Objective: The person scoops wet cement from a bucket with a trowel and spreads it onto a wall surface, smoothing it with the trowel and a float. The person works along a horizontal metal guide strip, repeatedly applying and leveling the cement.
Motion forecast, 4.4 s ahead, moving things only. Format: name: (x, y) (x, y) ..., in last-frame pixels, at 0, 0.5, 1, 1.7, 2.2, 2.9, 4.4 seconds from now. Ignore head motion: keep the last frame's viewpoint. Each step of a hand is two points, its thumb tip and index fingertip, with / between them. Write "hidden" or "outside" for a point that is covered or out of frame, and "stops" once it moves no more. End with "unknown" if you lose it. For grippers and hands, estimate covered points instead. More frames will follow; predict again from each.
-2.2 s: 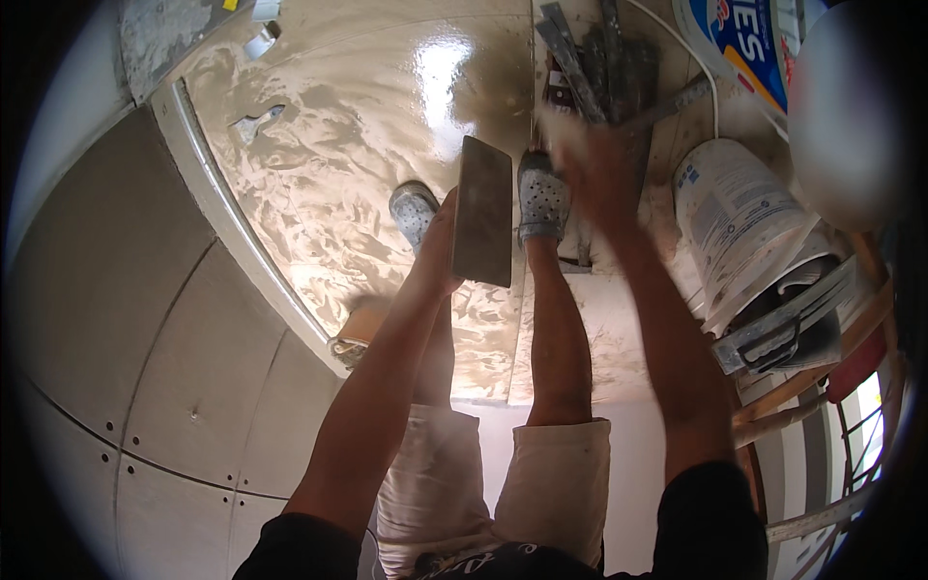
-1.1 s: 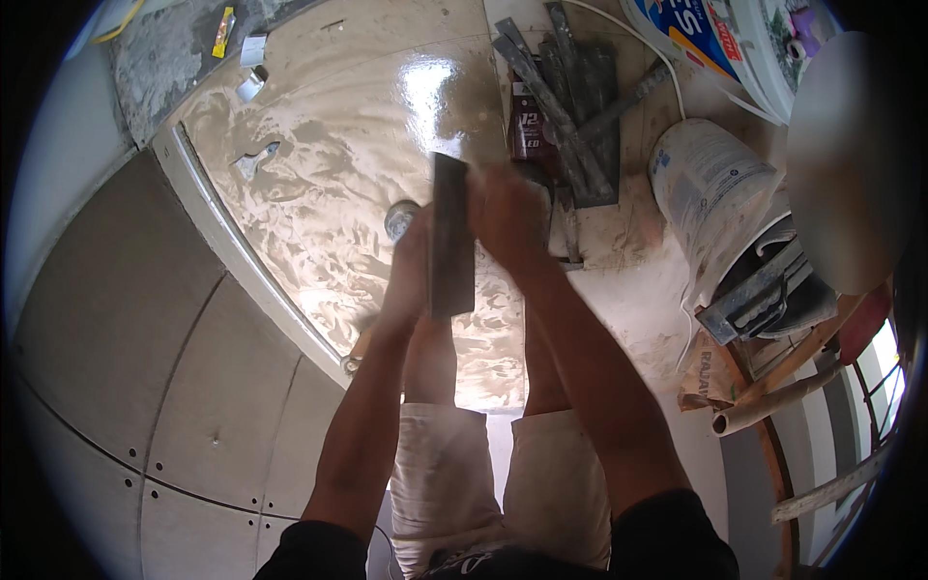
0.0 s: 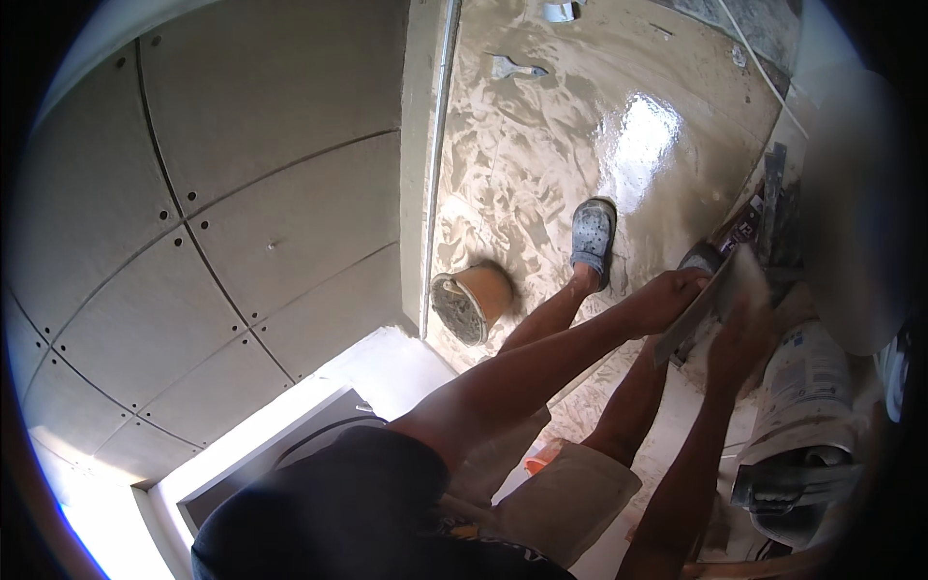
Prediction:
rectangular plastering float: (699, 307) (662, 290) (655, 260) (620, 242) (499, 222) (421, 31) outside
small metal scraper trowel: (750, 281) (719, 271) (657, 336) (776, 338) hidden hidden hidden
left hand: (702, 280)/(707, 282) (672, 278)/(681, 269) (648, 246)/(665, 247) (590, 251)/(605, 234) (447, 212)/(467, 194) (422, 184)/(431, 167) (393, 204)/(391, 195)
right hand: (735, 301)/(744, 292) (712, 287)/(723, 263) (666, 354)/(670, 335) (762, 342)/(763, 341) (514, 262)/(539, 242) (411, 33)/(426, 23) outside

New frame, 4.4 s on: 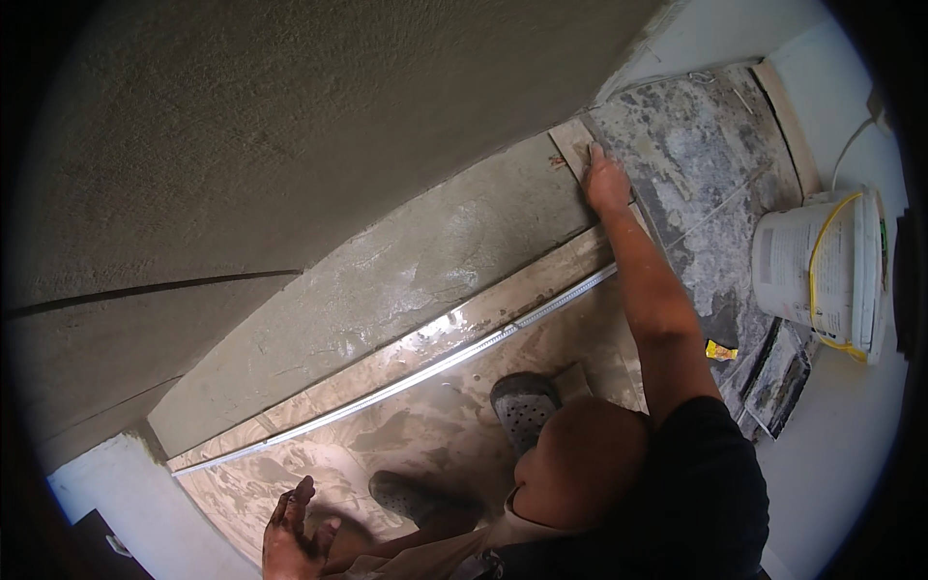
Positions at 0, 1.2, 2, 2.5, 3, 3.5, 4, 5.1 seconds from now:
rectangular plastering float: (586, 167) (583, 167) (567, 175) (486, 212) (479, 213) (472, 219) (411, 255) (588, 169)
left hand: (319, 523)/(299, 485) (331, 518)/(306, 475) (340, 528)/(308, 483) (340, 533)/(307, 490) (341, 534)/(308, 492) (342, 534)/(309, 491) (340, 535)/(307, 491) (349, 524)/(318, 473)
right hand: (595, 164)/(594, 151) (591, 162)/(591, 152) (562, 178)/(569, 160) (480, 223)/(488, 208) (479, 219)/(478, 207) (473, 229)/(471, 208) (409, 267)/(407, 246) (589, 173)/(605, 159)

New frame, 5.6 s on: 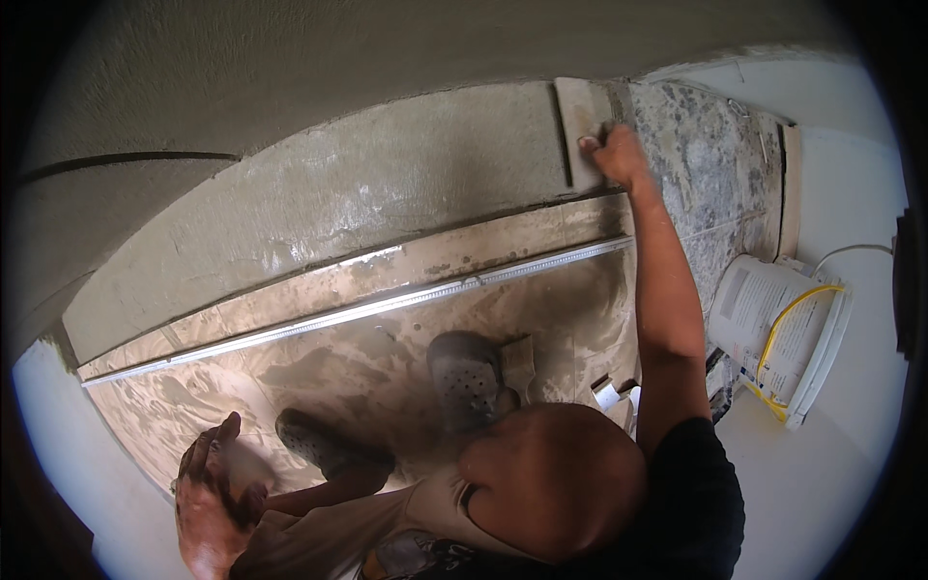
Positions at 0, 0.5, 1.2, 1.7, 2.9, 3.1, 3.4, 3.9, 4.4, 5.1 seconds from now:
rectangular plastering float: (584, 135) (601, 139) (555, 146) (522, 149) (480, 156) (538, 146) (593, 139) (506, 150) (597, 136) (589, 138)
right hand: (584, 141)/(605, 138) (599, 145)/(620, 145) (553, 151)/(578, 152) (519, 159)/(546, 150) (485, 164)/(512, 152) (527, 156)/(551, 146) (587, 146)/(608, 140) (514, 161)/(534, 151) (602, 142)/(612, 127) (585, 141)/(594, 121)

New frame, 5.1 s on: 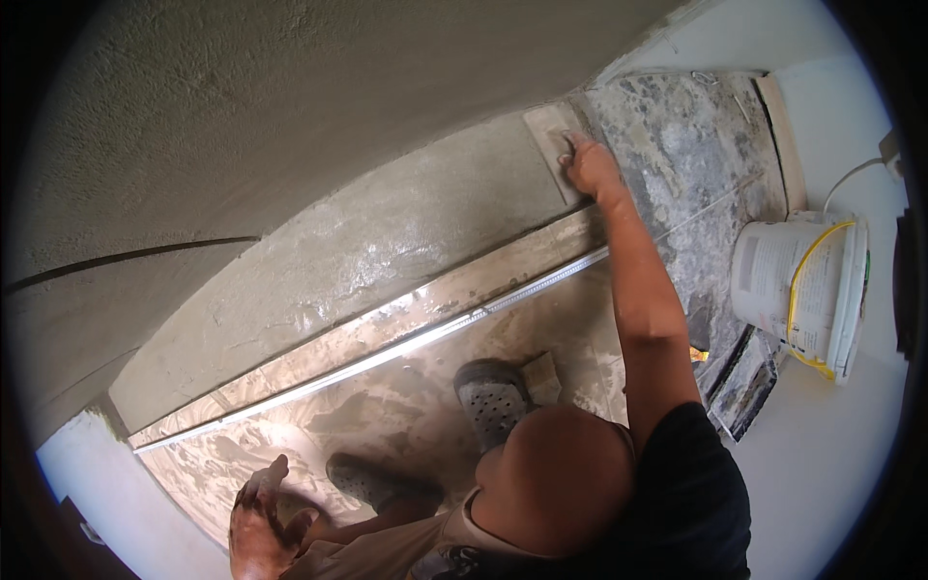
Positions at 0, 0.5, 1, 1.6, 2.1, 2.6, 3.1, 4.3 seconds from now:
rectangular plastering float: (564, 152) (524, 166) (510, 168) (516, 166) (467, 184) (433, 199) (572, 156) (570, 156)
right hand: (561, 156)/(565, 135) (524, 172)/(531, 151) (513, 175)/(512, 162) (520, 171)/(525, 147) (466, 195)/(471, 165) (435, 213)/(432, 184) (560, 160)/(567, 143) (574, 157)/(575, 145)

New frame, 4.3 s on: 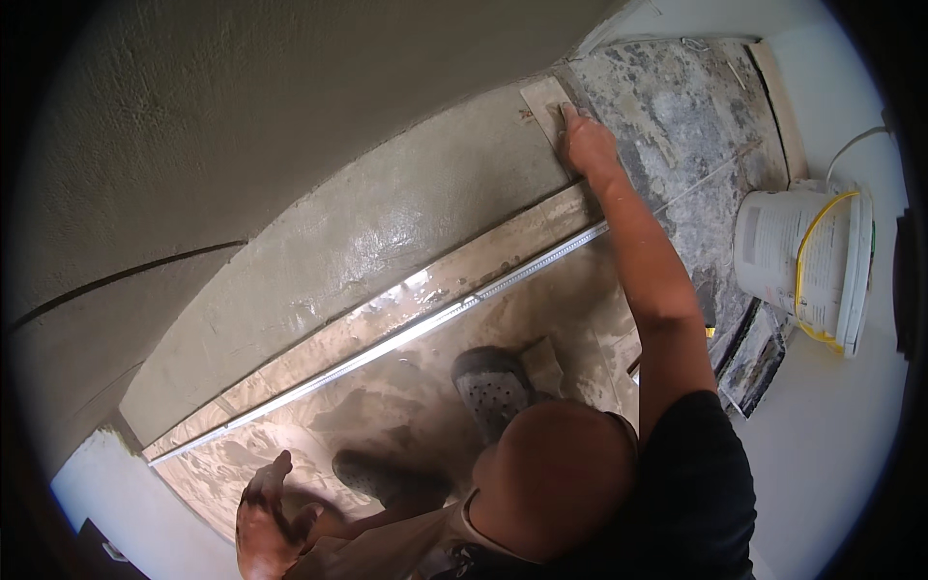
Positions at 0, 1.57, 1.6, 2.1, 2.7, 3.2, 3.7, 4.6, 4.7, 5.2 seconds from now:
rectangular plastering float: (560, 128) (416, 218) (429, 207) (477, 159) (419, 176) (356, 216) (303, 250) (457, 157) (483, 145) (415, 193)
left hand: (312, 517)/(279, 462) outside/(348, 548) outside/(356, 549) (336, 573)/(326, 541) (317, 570)/(293, 539) (317, 575)/(294, 541) (315, 573)/(292, 539) (325, 563)/(302, 525) stops
right hand: (564, 128)/(564, 116) (418, 225)/(415, 189) (439, 217)/(432, 180) (481, 152)/(485, 135) (423, 176)/(428, 158) (358, 219)/(360, 201) (307, 254)/(307, 240) (461, 154)/(461, 145) (479, 146)/(483, 135) (410, 200)/(427, 173)

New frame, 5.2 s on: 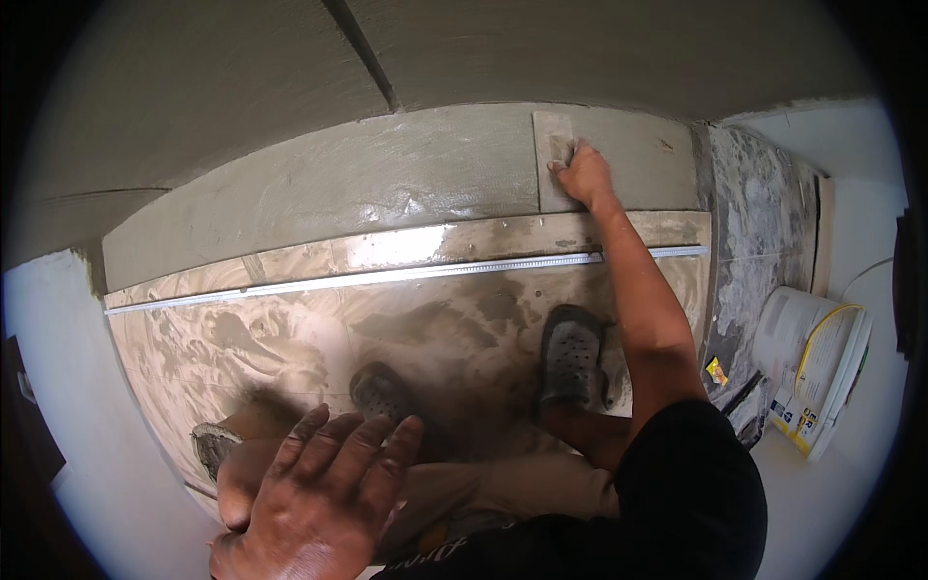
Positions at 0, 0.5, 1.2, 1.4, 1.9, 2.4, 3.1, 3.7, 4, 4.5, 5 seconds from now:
rectangular plastering float: (557, 161) (466, 162) (432, 166) (484, 159) (604, 159) (583, 163) (389, 166) (390, 172) (417, 197) (429, 154) (367, 187)
left hand: (382, 489)/(394, 425) (342, 502)/(363, 445) (351, 510)/(378, 447) (380, 500)/(402, 436) (435, 488)/(453, 413) (437, 486)/(459, 417) (286, 520)/(349, 442) (226, 483)/(324, 440) (293, 496)/(346, 440) (390, 512)/(399, 436) (377, 515)/(374, 437)
right hand: (552, 165)/(573, 151) (457, 172)/(481, 154) (431, 175)/(437, 154) (485, 165)/(487, 151) (603, 160)/(609, 148) (579, 167)/(597, 148) (371, 183)/(391, 159) (401, 180)/(398, 158) (435, 202)/(427, 183) (439, 167)/(441, 150) (380, 187)/(380, 181)

